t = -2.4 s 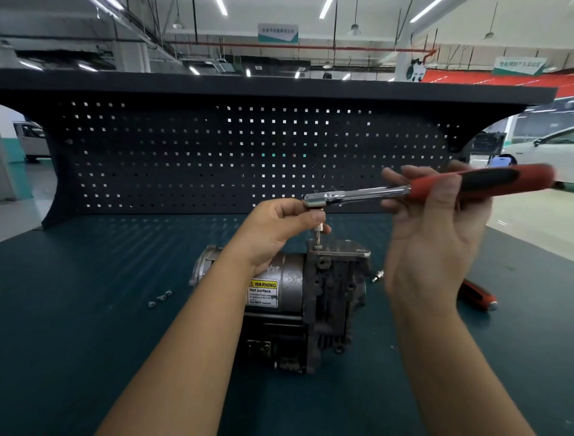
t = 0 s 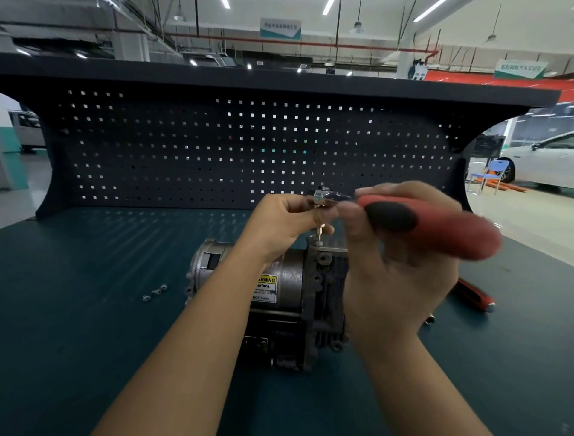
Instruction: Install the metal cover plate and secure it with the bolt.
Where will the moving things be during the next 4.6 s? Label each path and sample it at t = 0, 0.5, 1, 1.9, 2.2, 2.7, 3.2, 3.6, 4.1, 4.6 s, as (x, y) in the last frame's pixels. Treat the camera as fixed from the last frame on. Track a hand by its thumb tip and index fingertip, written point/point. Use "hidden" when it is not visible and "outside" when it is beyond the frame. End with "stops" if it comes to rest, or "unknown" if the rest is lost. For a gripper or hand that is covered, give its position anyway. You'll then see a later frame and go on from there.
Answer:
ratchet wrench with red and black handle: (368, 207) (413, 190) (408, 209) (377, 204) (422, 199) (406, 198) (382, 198) (361, 209) (405, 219) (422, 189)
left hand: (340, 217)/(340, 217) (332, 206)/(334, 225) (331, 205)/(335, 227) (332, 208)/(336, 229) (333, 206)/(339, 231) (313, 220)/(321, 225) (333, 211)/(335, 220) (331, 208)/(335, 228) (340, 217)/(339, 226) (329, 212)/(333, 228)
right hand: (344, 197)/(389, 183) (437, 167)/(472, 166) (423, 194)/(414, 198) (394, 191)/(372, 194) (442, 174)/(445, 180) unknown

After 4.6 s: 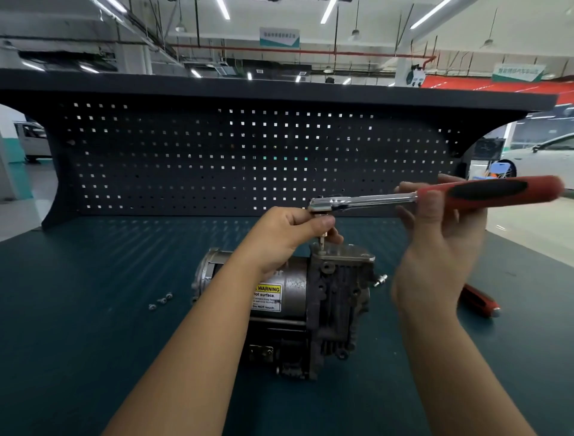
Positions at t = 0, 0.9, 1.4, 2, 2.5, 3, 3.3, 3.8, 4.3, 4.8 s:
ratchet wrench with red and black handle: (423, 197) (424, 211) (429, 217) (428, 280) (393, 312) (384, 304) stops
small silver bolt: (152, 307) (152, 307) (152, 307) (152, 307) (152, 307) (152, 307) (152, 307) (152, 307) (154, 304) (297, 209)
left hand: (332, 219)/(336, 235) (335, 220)/(337, 238) (346, 223)/(347, 236) (344, 217)/(348, 235) (334, 213)/(334, 243) (331, 220)/(329, 245) (305, 219)/(291, 246) (140, 297)/(141, 287) (154, 306)/(155, 302) (288, 203)/(300, 205)
right hand: (426, 181)/(439, 179) (430, 203)/(435, 201) (461, 178)/(455, 201) (451, 235)/(454, 257) (401, 264)/(409, 282) (384, 259)/(374, 265) (382, 264)/(373, 266) (378, 268)/(374, 270) stops

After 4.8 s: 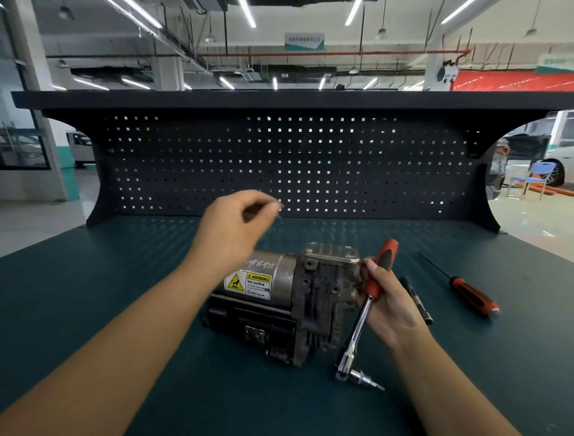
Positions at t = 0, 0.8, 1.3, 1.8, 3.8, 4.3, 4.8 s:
ratchet wrench with red and black handle: (370, 299) (369, 300) (370, 301) (371, 299) hidden hidden (425, 235)
small silver bolt: (278, 208) (353, 254) stops
left hand: (278, 203)/(287, 204) (355, 242)/(359, 243) (360, 237)/(360, 249) (357, 244)/(359, 248) (345, 236)/(363, 239) (349, 242)/(365, 240) (354, 247)/(364, 238)
right hand: (364, 264)/(363, 264) (362, 263)/(359, 264) (362, 264)/(360, 264) (363, 260)/(348, 256) unknown

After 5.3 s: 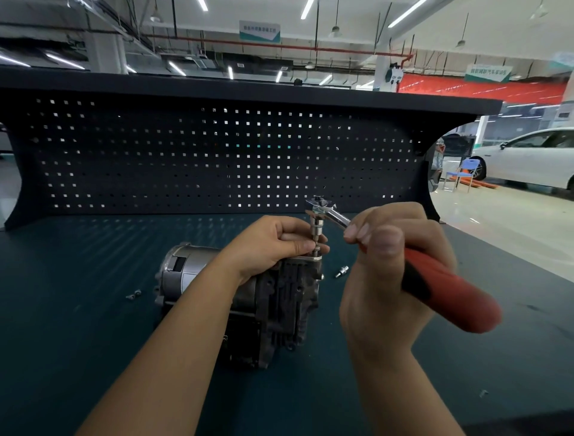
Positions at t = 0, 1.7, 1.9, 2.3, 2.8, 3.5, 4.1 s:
ratchet wrench with red and black handle: (377, 245) hidden (372, 233) (384, 208) (363, 203) (374, 208) (377, 207)
left hand: (316, 245)/(326, 238) (307, 240)/(311, 246) (326, 228)/(333, 231) (328, 222)/(334, 231) (323, 216)/(332, 224) (315, 250)/(327, 241) (316, 251)/(323, 246)

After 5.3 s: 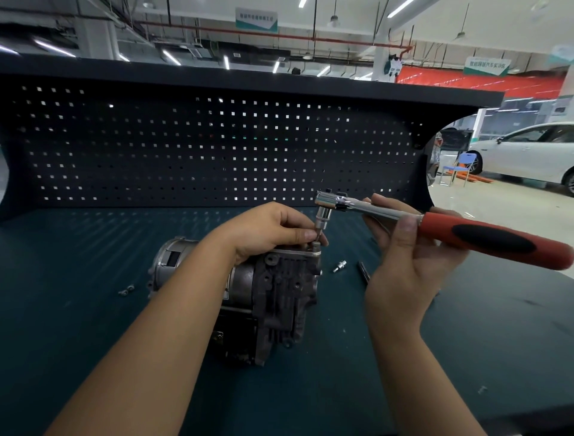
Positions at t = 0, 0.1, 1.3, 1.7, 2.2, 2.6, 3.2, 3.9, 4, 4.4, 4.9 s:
ratchet wrench with red and black handle: (423, 224) (418, 225) (345, 237) (381, 219) (416, 213) (445, 207) (454, 213) (329, 241) (330, 240) (331, 247) hidden
left hand: (318, 236)/(329, 241) (316, 237)/(328, 240) (330, 221)/(337, 227) (329, 219)/(336, 228) (323, 250)/(328, 241) (321, 246)/(327, 241) (313, 246)/(330, 241) (322, 241)/(332, 240) (321, 240)/(332, 238) (323, 249)/(327, 238) unknown

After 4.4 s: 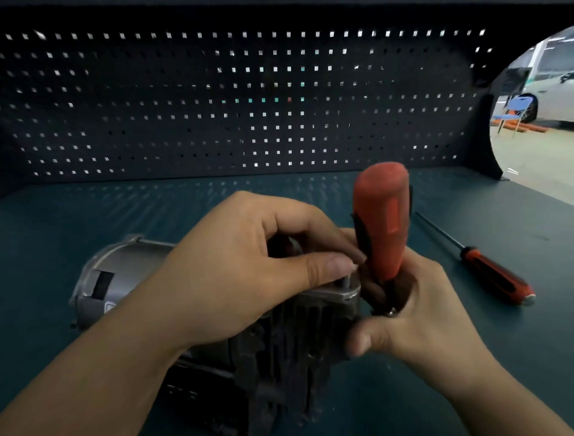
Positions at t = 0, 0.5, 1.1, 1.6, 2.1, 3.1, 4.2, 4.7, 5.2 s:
ratchet wrench with red and black handle: (385, 274) hidden hidden hidden hidden (387, 274) (401, 286) (390, 278) (391, 279)
air compressor with metal cover plate and yellow warning label: (240, 346) hidden hidden hidden hidden (232, 357) (233, 372) stops
small silver bolt: (346, 279) hidden hidden hidden hidden (342, 280) (344, 283) (353, 291) (343, 284)

